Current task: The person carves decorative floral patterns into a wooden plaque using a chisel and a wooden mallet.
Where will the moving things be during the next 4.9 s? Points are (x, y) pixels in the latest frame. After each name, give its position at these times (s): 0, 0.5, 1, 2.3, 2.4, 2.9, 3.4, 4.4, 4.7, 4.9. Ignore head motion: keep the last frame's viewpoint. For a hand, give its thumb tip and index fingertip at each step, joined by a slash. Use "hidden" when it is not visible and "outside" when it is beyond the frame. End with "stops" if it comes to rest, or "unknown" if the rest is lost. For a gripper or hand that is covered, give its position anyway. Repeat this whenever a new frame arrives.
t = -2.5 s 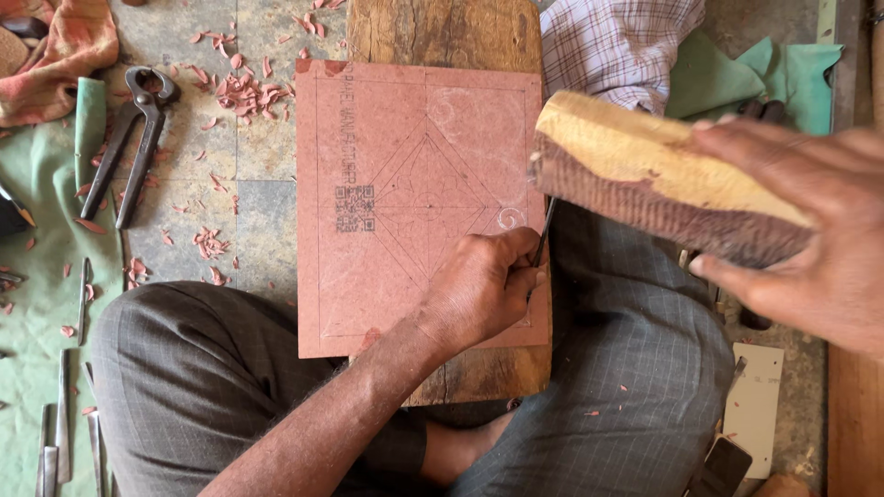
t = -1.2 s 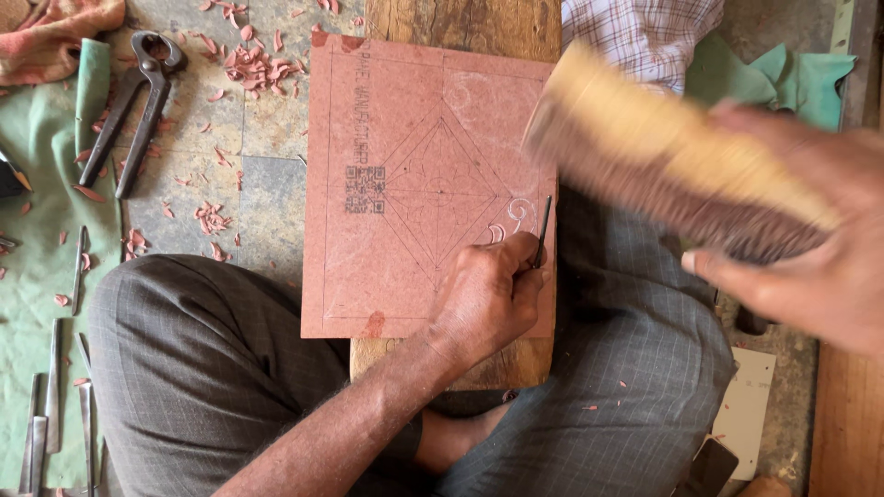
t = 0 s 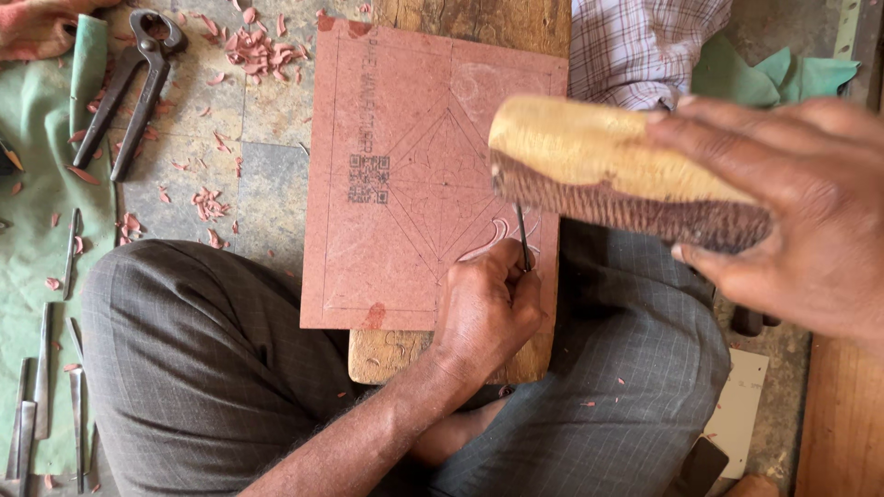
two-tone wooden block mallet: (633, 174) (671, 183) (718, 207) (701, 107) (666, 153) (684, 108) (676, 120) (623, 164) (613, 162) (638, 123)
thin steel carving chisel: (524, 246) (520, 401) (504, 234) (522, 223) (519, 227) (518, 217) (517, 221) (501, 236) stops
left hand: (529, 273)/(522, 275) (528, 421)/(521, 414) (512, 264)/(505, 250) (526, 252)/(509, 249) (529, 253)/(511, 248) (528, 251)/(513, 241) (520, 254)/(508, 247) (506, 257)/(501, 254) (506, 261)/(497, 263) (508, 261)/(496, 263)
right hand: (685, 261)/(665, 130) (689, 283)/(705, 151) (720, 292)/(763, 165) (694, 225)/(735, 75) (688, 242)/(712, 99) (674, 236)/(711, 88) (675, 241)/(708, 97) (682, 247)/(665, 116) (678, 243)/(654, 114) (666, 237)/(670, 93)

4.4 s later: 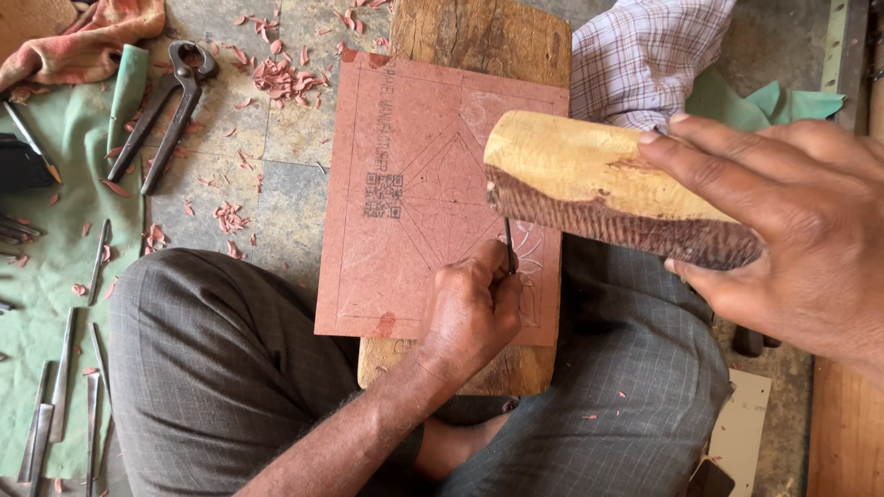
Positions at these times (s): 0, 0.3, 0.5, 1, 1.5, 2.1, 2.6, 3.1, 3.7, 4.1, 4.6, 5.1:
two-tone wooden block mallet: (624, 189) (615, 187) (638, 153) (632, 153) (603, 196) (600, 201) (588, 227) (562, 218) (560, 239) (566, 247) (648, 247) (796, 404)
thin steel carving chisel: (510, 254) (508, 257) (509, 258) (508, 262) (505, 272) (504, 277) (508, 286) hidden hidden hidden (537, 401) (575, 375)
left hand: (514, 273)/(510, 271) (514, 278)/(506, 279) (516, 278)/(505, 279) (515, 282)/(506, 290) (514, 286)/(505, 290) (510, 290)/(503, 301) (514, 299)/(509, 294) (514, 302)/(511, 300) (520, 301)/(522, 319) (527, 305)/(527, 315) (563, 411)/(550, 401) (545, 404)/(549, 392)
right hand: (680, 267)/(661, 147) (676, 263)/(651, 146) (665, 257)/(666, 128) (659, 254)/(655, 123) (677, 272)/(634, 165) (685, 283)/(634, 181) (689, 291)/(623, 193) (643, 287)/(583, 200) (641, 295)/(582, 220) (628, 288)/(568, 240) (697, 321)/(702, 214) (767, 436)/(774, 376)

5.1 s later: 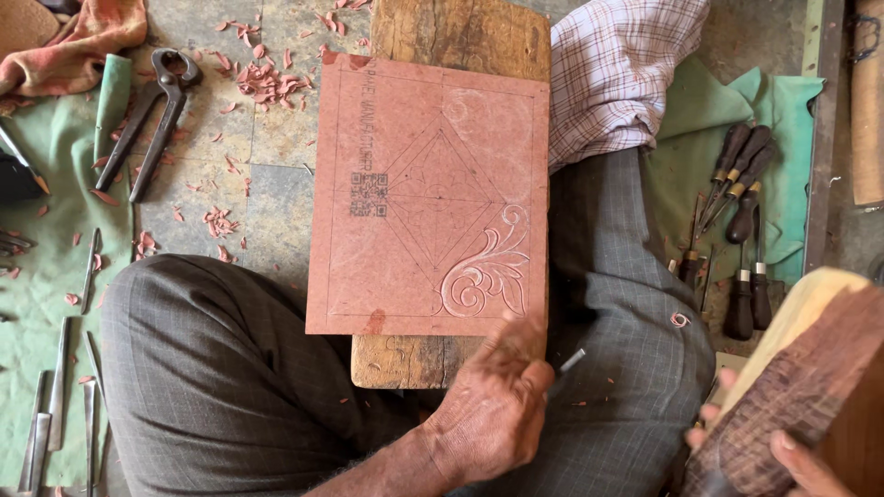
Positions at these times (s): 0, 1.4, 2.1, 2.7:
two-tone wooden block mallet: (790, 389) (749, 388) (729, 420) (730, 410)
thin steel carving chisel: (564, 369) (530, 408) (503, 391) (478, 375)
left hand: (535, 399)/(539, 387) (522, 418)/(512, 411) (453, 419)/(444, 418) (460, 414)/(442, 408)
right hand: (762, 423)/(769, 363) (766, 422)/(729, 382) (753, 399)/(711, 396) (765, 416)/(722, 387)

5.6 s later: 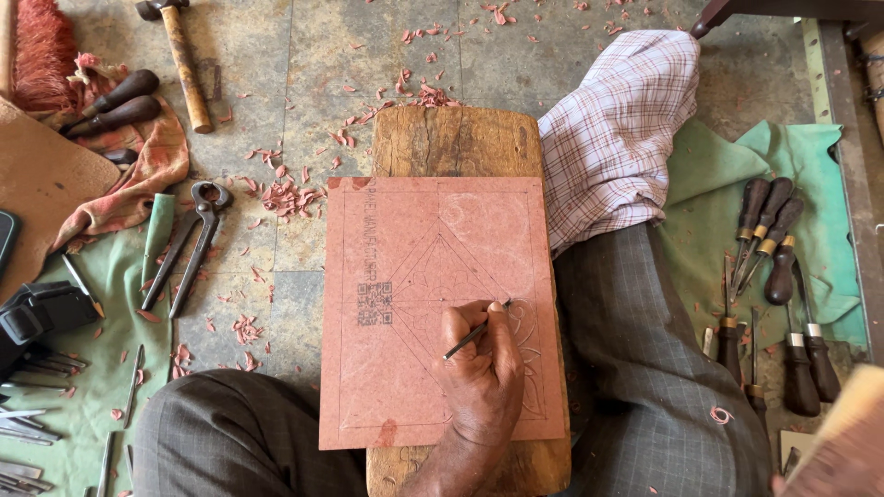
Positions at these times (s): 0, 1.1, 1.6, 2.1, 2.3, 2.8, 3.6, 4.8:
two-tone wooden block mallet: (845, 445) (495, 320) (491, 296) (490, 276) (468, 273) (472, 254) (501, 225) (548, 164)
thin steel carving chisel: (477, 330) hidden hidden hidden hidden hidden hidden (511, 270)
left hand: (497, 307)/(496, 317) (521, 323)/(507, 299) (502, 319)/(499, 296) (519, 319)/(503, 301) (515, 319)/(508, 304) (507, 315)/(507, 303) (510, 295)/(509, 310) (529, 284)/(516, 289)
right hand: (765, 488)/(789, 427) (553, 319)/(479, 316) (537, 291)/(469, 286) (547, 272)/(472, 270) (542, 275)/(473, 262) (546, 257)/(490, 229) (581, 240)/(516, 193) (635, 244)/(577, 132)

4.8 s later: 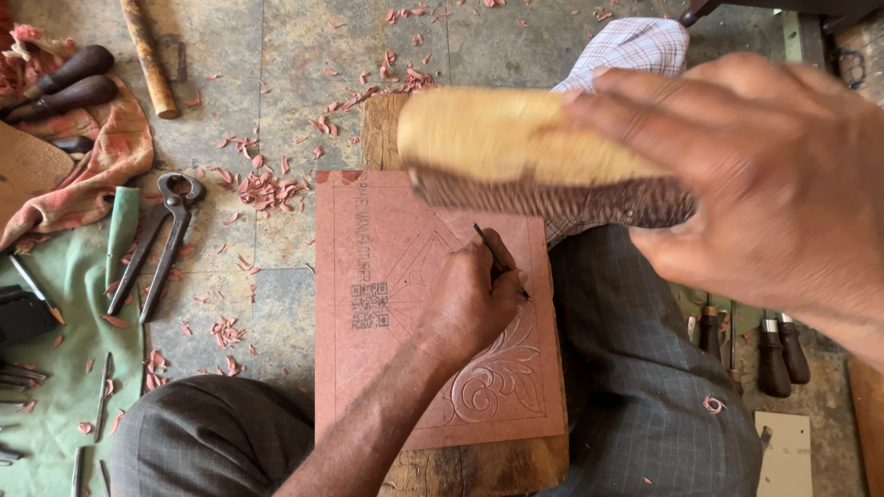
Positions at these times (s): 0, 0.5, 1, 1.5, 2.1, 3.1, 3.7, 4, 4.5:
two-tone wooden block mallet: (550, 155) (585, 166) (598, 180) (640, 155) (652, 178) (706, 157) (736, 161) (735, 158) (726, 184)
thin steel carving chisel: (500, 261) (511, 256) (519, 260) (527, 254) (534, 259) (551, 254) (558, 257) stops
left hand: (518, 275)/(504, 280) (520, 275)/(509, 278) (523, 278)/(516, 270) (527, 276)/(524, 272) (534, 279)/(532, 266) (547, 286)/(542, 272) (551, 287)/(546, 276) (557, 289)/(547, 277) (560, 294)/(548, 282)
right hand: (631, 236)/(584, 123) (661, 238)/(622, 126) (668, 234)/(639, 124) (677, 235)/(673, 117) (693, 241)/(682, 126) (715, 257)/(732, 138) (716, 262)/(743, 147) (716, 260)/(735, 155) (714, 280)/(748, 165)

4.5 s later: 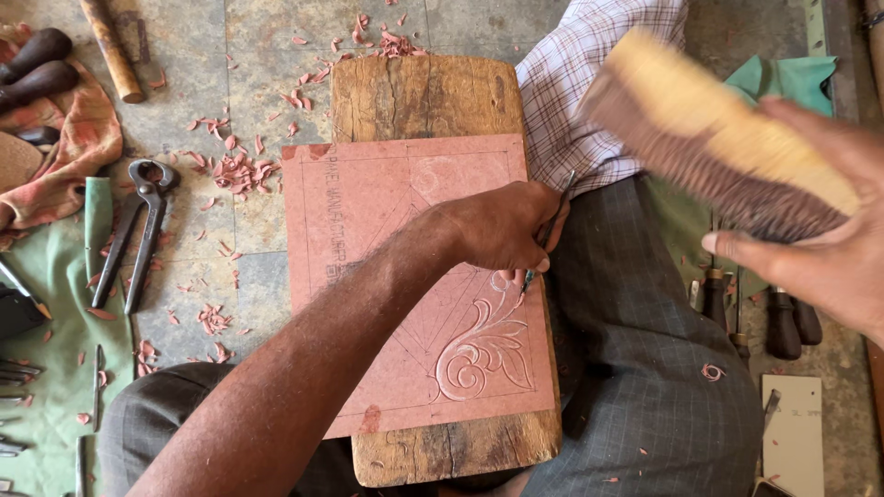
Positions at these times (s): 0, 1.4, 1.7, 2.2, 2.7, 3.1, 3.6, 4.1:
two-tone wooden block mallet: (718, 138) (746, 205) (752, 209) (731, 255) (721, 263) (765, 272) (733, 312) (729, 328)
thin steel carving chisel: (548, 232) (563, 253) (565, 255) (565, 265) (568, 268) (573, 272) (569, 286) (572, 292)
left hand: (547, 267)/(534, 256) (553, 283)/(545, 269) (551, 286)/(544, 274) (549, 291)/(544, 279) (550, 294)/(545, 284) (546, 299)/(546, 289) (542, 304)/(548, 295) (538, 307)/(546, 304)
right hand: (706, 245)/(742, 115) (712, 296)/(762, 197) (713, 305)/(763, 213) (714, 324)/(780, 234) (699, 339)/(775, 253) (709, 353)/(775, 290) (703, 380)/(752, 314) (695, 387)/(763, 340)

